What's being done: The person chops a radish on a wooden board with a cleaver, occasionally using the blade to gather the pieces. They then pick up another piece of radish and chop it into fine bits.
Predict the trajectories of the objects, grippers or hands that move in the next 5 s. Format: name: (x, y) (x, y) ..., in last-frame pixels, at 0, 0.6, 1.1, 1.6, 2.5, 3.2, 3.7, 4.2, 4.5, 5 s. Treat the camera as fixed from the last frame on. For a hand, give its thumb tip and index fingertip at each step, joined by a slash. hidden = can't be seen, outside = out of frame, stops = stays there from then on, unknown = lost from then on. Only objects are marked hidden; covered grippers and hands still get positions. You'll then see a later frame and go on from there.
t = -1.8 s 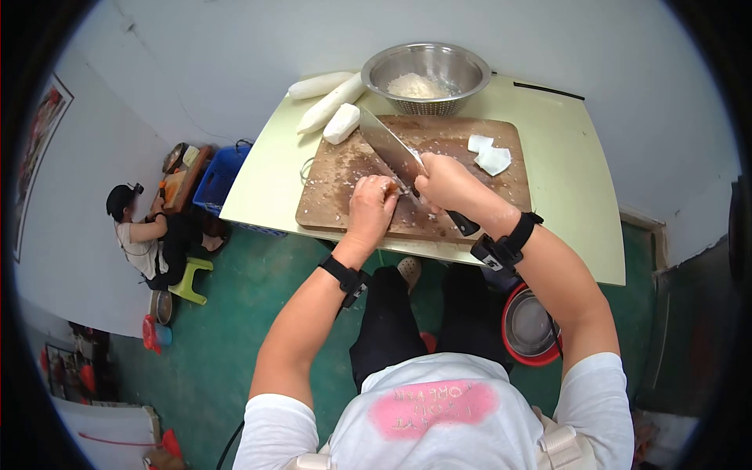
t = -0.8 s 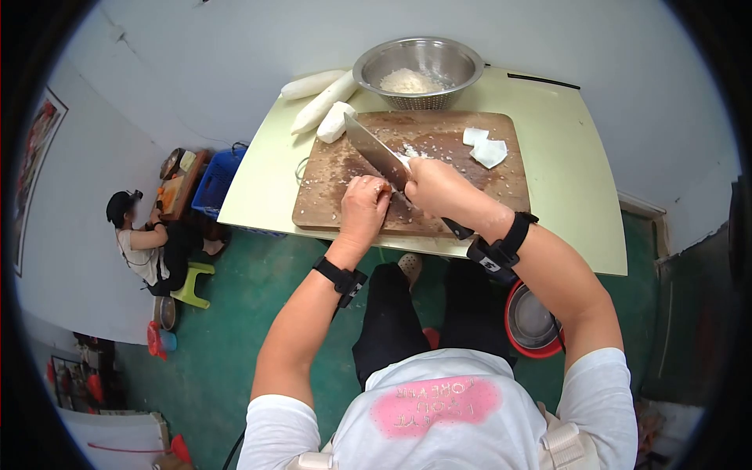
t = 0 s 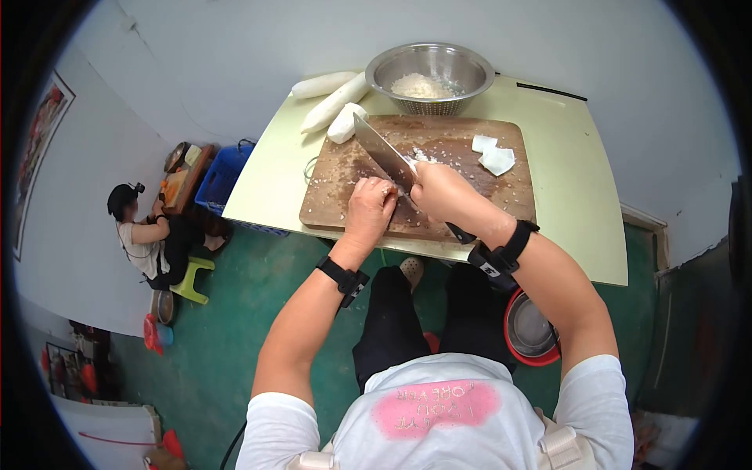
steel cleaver with black handle: (389, 156) (385, 156) (382, 160) (387, 159) (379, 162) (385, 165) (372, 162) (381, 167) stops
right hand: (420, 190)/(420, 190) (415, 188)/(417, 187) (413, 197)/(414, 195) (418, 195)/(419, 195) (413, 200)/(412, 197) (420, 198)/(422, 195) (405, 195)/(405, 186) (416, 202)/(418, 199) stops

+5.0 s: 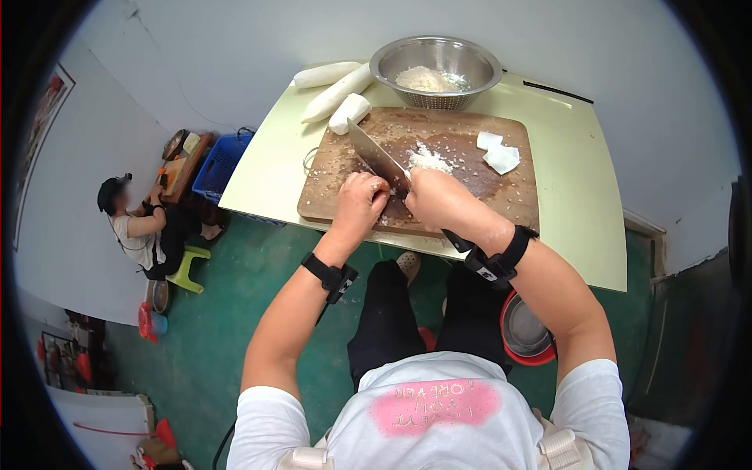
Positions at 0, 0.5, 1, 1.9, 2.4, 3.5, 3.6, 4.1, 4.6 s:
steel cleaver with black handle: (382, 161) (375, 160) (382, 152) (371, 162) (374, 160) (356, 168) stops
bunch of thin radish strips: (391, 192) (390, 192) (389, 192) (386, 193) (385, 194) hidden hidden (371, 200) (377, 201)
left hand: (384, 193)/(384, 189) (384, 194)/(384, 191) (380, 196)/(381, 193) (380, 197)/(379, 194) (378, 197)/(376, 194) (375, 201)/(372, 198) (374, 201)/(371, 198) (362, 198)/(359, 195) (370, 207)/(367, 203)
right hand: (416, 198)/(420, 199) (409, 199)/(411, 197) (411, 189)/(414, 188) (403, 199)/(406, 197) (404, 197)/(408, 194) (393, 194)/(399, 194) (393, 191)/(399, 191) (393, 198)/(396, 196) (396, 193)/(399, 189)

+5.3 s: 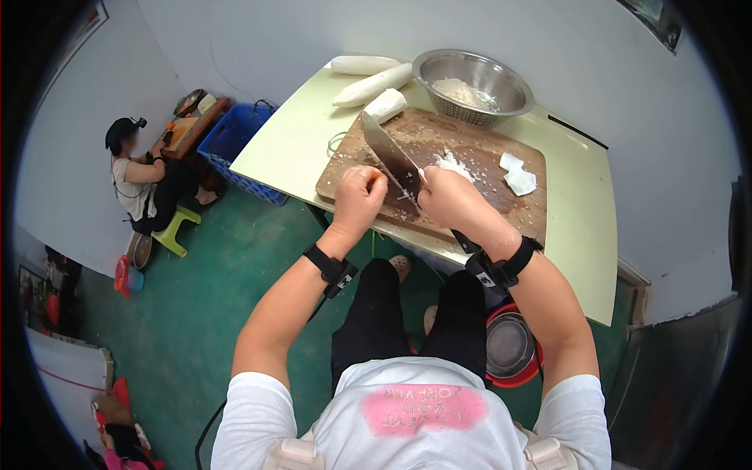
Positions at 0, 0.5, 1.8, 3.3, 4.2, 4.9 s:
steel cleaver with black handle: (396, 159) (411, 153) (422, 157) (480, 152) (448, 162) (477, 144)
pile of minced radish: (452, 167) (444, 161) (447, 162) (462, 180) (462, 167) (461, 176)
left hand: (381, 178)/(377, 179) (370, 171)/(368, 176) (372, 171)/(370, 176) (438, 174)/(439, 171) unknown
right hand: (426, 195)/(427, 195) (441, 185)/(442, 183) (455, 185)/(460, 186) (498, 189)/(494, 191) (475, 194)/(476, 195) (495, 189)/(495, 189)

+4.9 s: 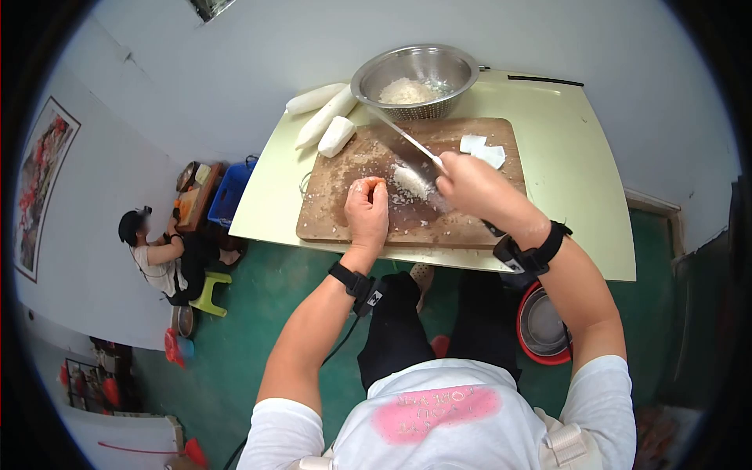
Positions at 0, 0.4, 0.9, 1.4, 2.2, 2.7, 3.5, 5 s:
steel cleaver with black handle: (410, 146) (414, 153) (406, 150) (433, 154) (403, 172) (407, 154) (415, 155) (438, 195)
pile of minced radish: (411, 181) (412, 180) (410, 180) (409, 179) (398, 198) (400, 182) (405, 182) (454, 171)
left hand: (379, 184)/(380, 184) (381, 184)/(382, 185) (382, 185)/(383, 185) (382, 185)/(383, 184) (365, 182)/(368, 185) (366, 183)/(370, 188) (373, 188)/(372, 189) (489, 160)/(490, 148)
right hand: (444, 183)/(447, 182) (448, 179)/(451, 177) (442, 174)/(446, 174) (461, 181)/(463, 184) (451, 200)/(448, 189) (443, 178)/(446, 171) (449, 181)/(457, 180) (443, 233)/(444, 197)

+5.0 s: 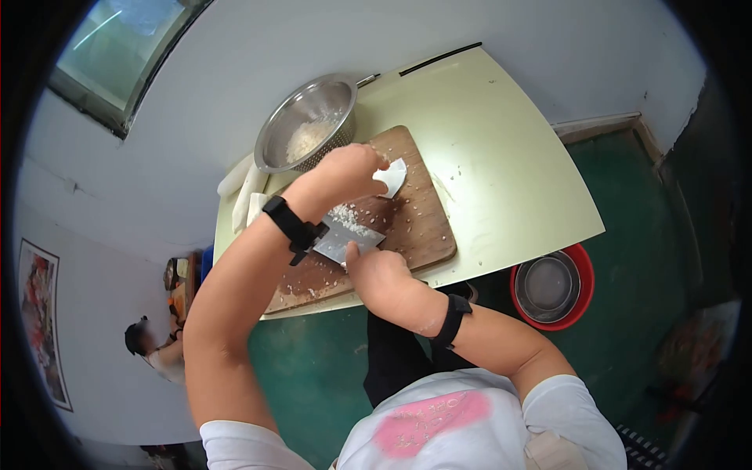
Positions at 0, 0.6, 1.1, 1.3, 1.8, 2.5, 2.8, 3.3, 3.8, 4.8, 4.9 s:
steel cleaver with black handle: (347, 241) (352, 242) (337, 239) (333, 241) (302, 217) (312, 228) (307, 233) (314, 207) (340, 209) (321, 174) (332, 169)
thin square radish slice: (391, 179) (394, 173) (343, 163) (280, 179) (301, 256) (328, 259) (327, 258) stops
pile of minced radish: (345, 216) (345, 216) (345, 216) (345, 216) (321, 235) (336, 211) (333, 219) stops
left hand: (380, 186)/(380, 171) (383, 186)/(377, 184) (329, 158)/(330, 159) (263, 183)/(269, 187) (292, 267)/(287, 265) (331, 276)/(326, 268) (333, 275)/(329, 263) (332, 272)/(297, 228) (348, 237)/(327, 198) (295, 221)/(319, 212) (292, 212)/(308, 206)
right hand: (364, 273)/(354, 240) (367, 276)/(356, 241) (364, 270)/(359, 249) (363, 268)/(358, 249) (352, 232)/(354, 225) (353, 233)/(356, 229) (352, 239)/(355, 235) (343, 222)/(347, 228) (370, 227)/(371, 230) (346, 191)/(344, 197) (358, 192)/(357, 198)

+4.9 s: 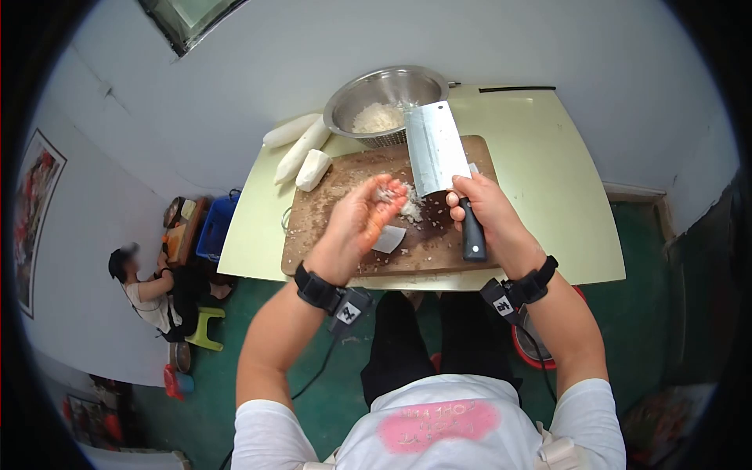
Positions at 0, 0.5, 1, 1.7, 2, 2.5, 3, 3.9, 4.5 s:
steel cleaver with black handle: (437, 149) (431, 169) (379, 221) (361, 220) (367, 223) (362, 217) (359, 222) (364, 228) (359, 231)
left hand: (372, 177)/(388, 177) (367, 177)/(372, 170) (397, 247)/(397, 237) (399, 257)/(397, 236) (397, 256)/(396, 238) (396, 257)/(395, 237) (397, 260)/(395, 240) (395, 267)/(395, 242) (396, 272)/(394, 245)
right hand: (455, 178)/(452, 183) (463, 210)/(467, 211) (435, 245)/(436, 237) (415, 244)/(415, 236) (427, 245)/(426, 237) (416, 241)/(414, 233) (408, 245)/(409, 238) (416, 247)/(418, 242) (416, 256)/(418, 249)

